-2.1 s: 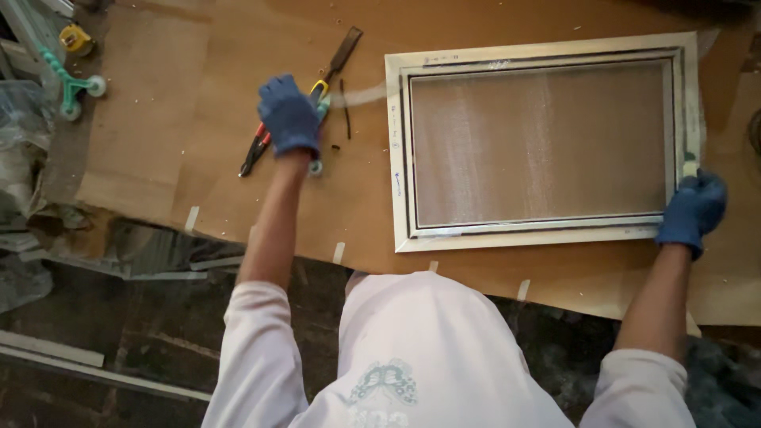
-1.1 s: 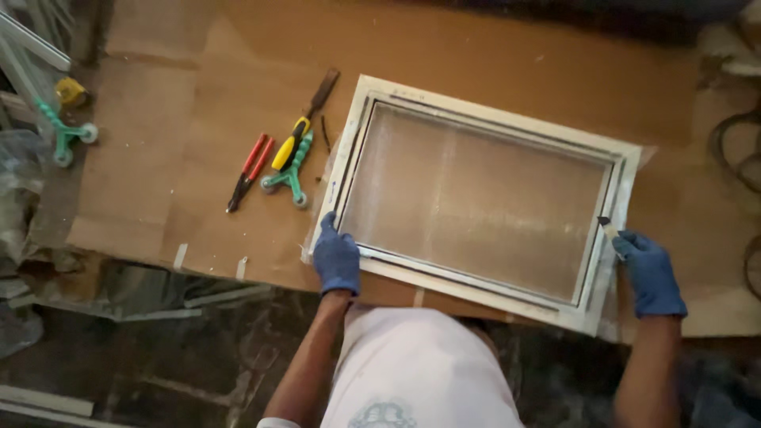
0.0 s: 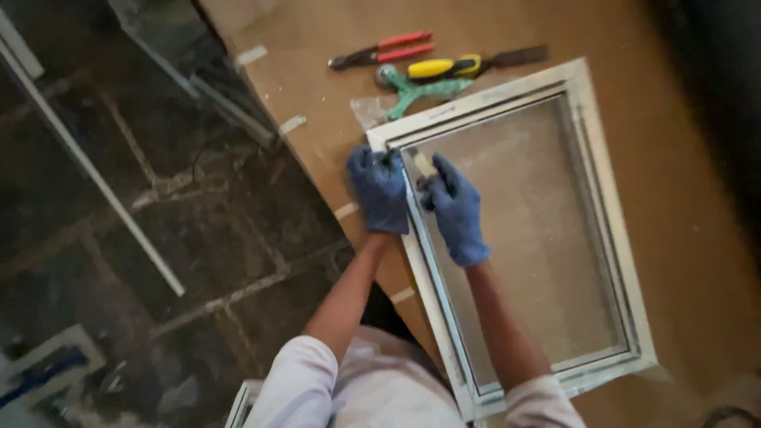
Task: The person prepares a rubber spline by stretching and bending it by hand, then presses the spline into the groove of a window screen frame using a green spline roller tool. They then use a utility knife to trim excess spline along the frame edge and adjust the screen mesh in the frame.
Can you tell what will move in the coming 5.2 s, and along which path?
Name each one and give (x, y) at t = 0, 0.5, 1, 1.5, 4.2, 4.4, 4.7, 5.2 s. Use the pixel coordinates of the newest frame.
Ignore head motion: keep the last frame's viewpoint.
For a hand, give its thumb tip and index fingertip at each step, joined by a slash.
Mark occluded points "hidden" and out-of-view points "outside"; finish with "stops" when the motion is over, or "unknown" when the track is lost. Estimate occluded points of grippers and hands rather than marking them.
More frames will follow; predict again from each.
white window screen frame: (518, 235) (518, 202) (523, 201) (519, 207) hidden outside stops
small utility knife: (422, 165) (409, 166) (410, 168) (411, 170) (490, 392) (556, 397) (514, 410) outside
thin strip of screen mesh: hidden hidden hidden hidden hidden (435, 286) (363, 261) outside
right hand: (435, 180)/(437, 158) (416, 182)/(418, 162) (413, 186)/(413, 163) (416, 189)/(413, 168) (502, 415)/(493, 392) (571, 418)/(565, 395) (526, 415)/(523, 405) outside/(461, 418)

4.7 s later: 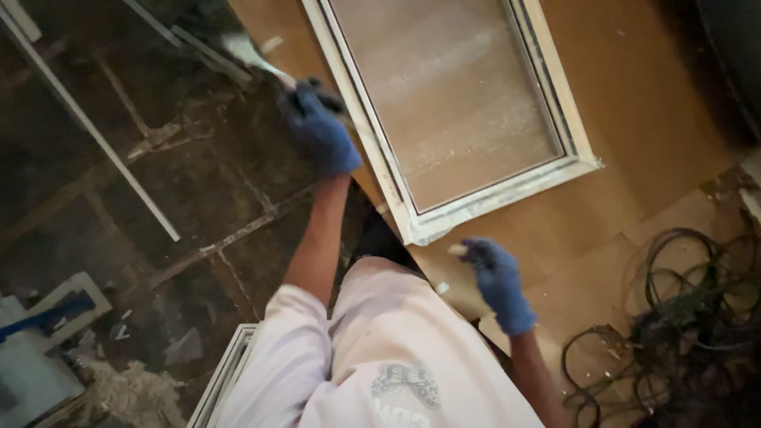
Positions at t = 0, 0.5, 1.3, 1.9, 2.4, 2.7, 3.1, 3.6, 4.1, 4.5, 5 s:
small utility knife: (459, 250) (398, 270) (399, 279) (400, 218) (397, 218) (396, 220) (393, 223) (418, 229) (405, 215) (388, 230) (390, 231)
thin strip of screen mesh: (281, 76) (264, 191) (310, 261) (304, 181) (328, 179) (317, 185) (307, 196) (317, 198) (295, 249) (311, 226) (325, 197)
left hand: (295, 80)/(303, 77) (293, 224)/(302, 225) (273, 272)/(264, 286) (380, 218)/(368, 241) (385, 202)/(381, 213) (381, 211)/(379, 217) (381, 214)/(379, 219) (372, 221)/(369, 232) (360, 239)/(360, 247) (364, 229)/(351, 235) (381, 234)/(370, 235)
right hand: (472, 254)/(467, 242) (407, 269)/(403, 256) (416, 275)/(409, 262) (406, 235)/(410, 215) (403, 233)/(405, 215) (402, 236)/(404, 215) (400, 242)/(398, 218) (426, 248)/(423, 224) (413, 236)/(414, 209) (395, 248)/(395, 226) (398, 251)/(399, 228)

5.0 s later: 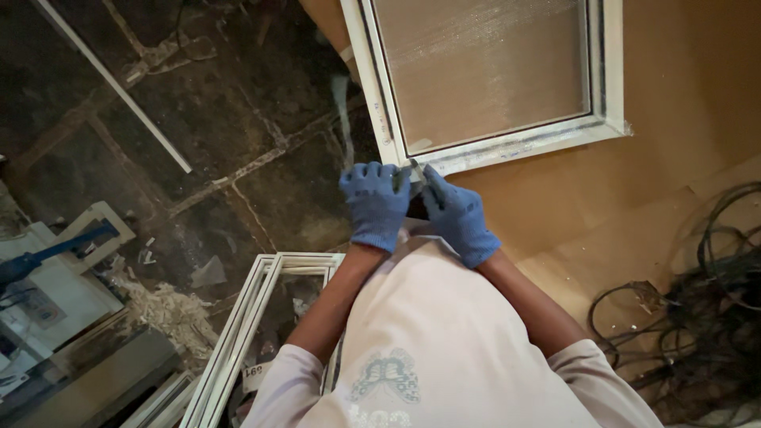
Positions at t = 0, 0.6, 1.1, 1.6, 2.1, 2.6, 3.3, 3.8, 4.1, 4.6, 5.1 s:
white window screen frame: (482, 30) (482, 30) (482, 30) (482, 30) (482, 30) outside (510, 78) (554, 94) (550, 67) (561, 28) outside
small utility knife: (417, 171) (416, 170) (416, 171) (418, 169) (438, 157) (592, 89) (517, 221) (374, 179) (361, 64) (411, 102) outside
thin strip of screen mesh: (346, 131) hidden hidden (340, 157) (349, 164) (358, 170) (358, 170) (358, 170) outside outside outside
left hand: (408, 174)/(395, 176) (403, 168)/(392, 175) (378, 157)/(394, 174) (391, 168)/(390, 169) (386, 193)/(385, 193) (351, 125)/(346, 126) (364, 105)/(354, 105) outside outside outside outside
right hand: (425, 194)/(428, 168) (423, 191)/(426, 165) (421, 189)/(425, 166) (427, 185)/(428, 166) (448, 173)/(454, 148) (586, 85)/(597, 88) (514, 231)/(520, 232) (367, 193)/(367, 186) (359, 87)/(367, 64) (403, 111)/(394, 103) outside

